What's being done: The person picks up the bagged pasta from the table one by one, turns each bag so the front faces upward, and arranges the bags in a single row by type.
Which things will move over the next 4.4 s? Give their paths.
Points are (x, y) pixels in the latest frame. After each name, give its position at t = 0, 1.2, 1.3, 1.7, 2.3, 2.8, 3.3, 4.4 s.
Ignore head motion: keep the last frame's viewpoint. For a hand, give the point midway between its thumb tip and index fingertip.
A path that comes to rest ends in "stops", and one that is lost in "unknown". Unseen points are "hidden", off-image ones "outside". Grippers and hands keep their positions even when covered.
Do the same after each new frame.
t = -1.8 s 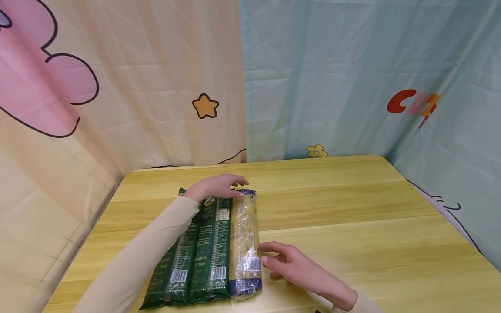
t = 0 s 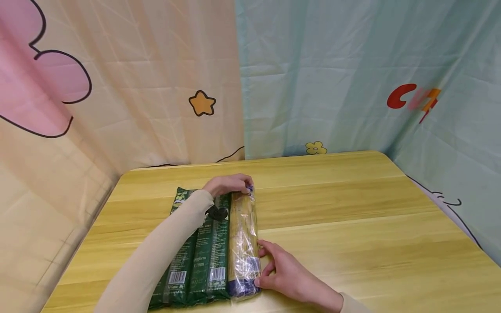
right hand: (253, 263) (252, 266) (252, 266) (253, 267) (249, 264) (246, 262) (242, 263) (236, 264)

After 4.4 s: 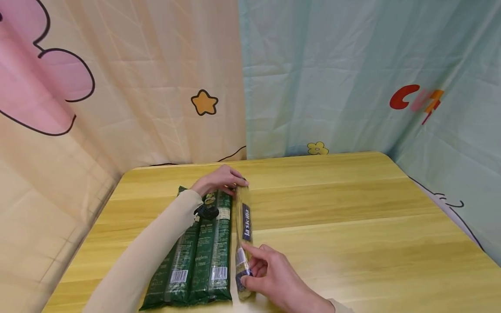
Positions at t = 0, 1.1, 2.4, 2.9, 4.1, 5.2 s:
right hand: (237, 263) (237, 261) (246, 258) (245, 259) (251, 259) (251, 260)

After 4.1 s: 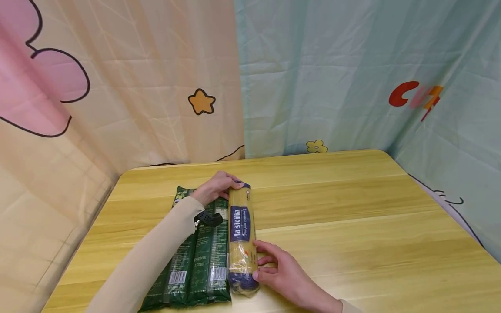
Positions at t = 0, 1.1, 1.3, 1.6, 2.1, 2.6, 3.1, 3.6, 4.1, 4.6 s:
right hand: (250, 259) (250, 261) (251, 261) (254, 260) (254, 261) (251, 269) (247, 270) (248, 270) (249, 270) (252, 268)

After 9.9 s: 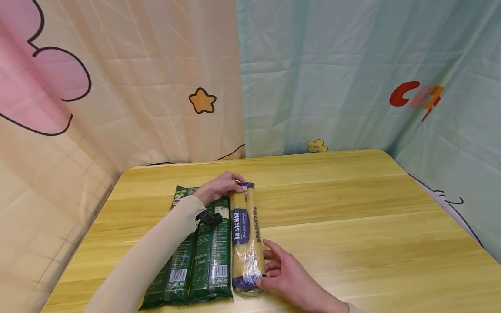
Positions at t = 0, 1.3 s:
yellow spaghetti bag with blue label: (247, 234) (264, 213)
left hand: (246, 188) (254, 171)
right hand: (257, 261) (276, 239)

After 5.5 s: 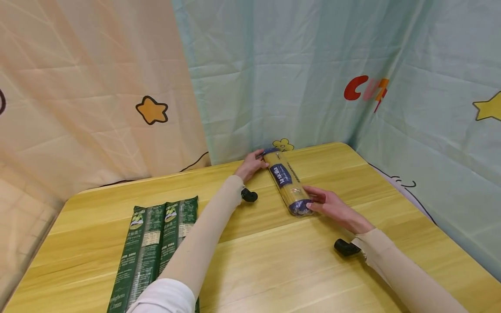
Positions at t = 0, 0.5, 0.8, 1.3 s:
right hand: (304, 196) (304, 197) (305, 196) (295, 193)

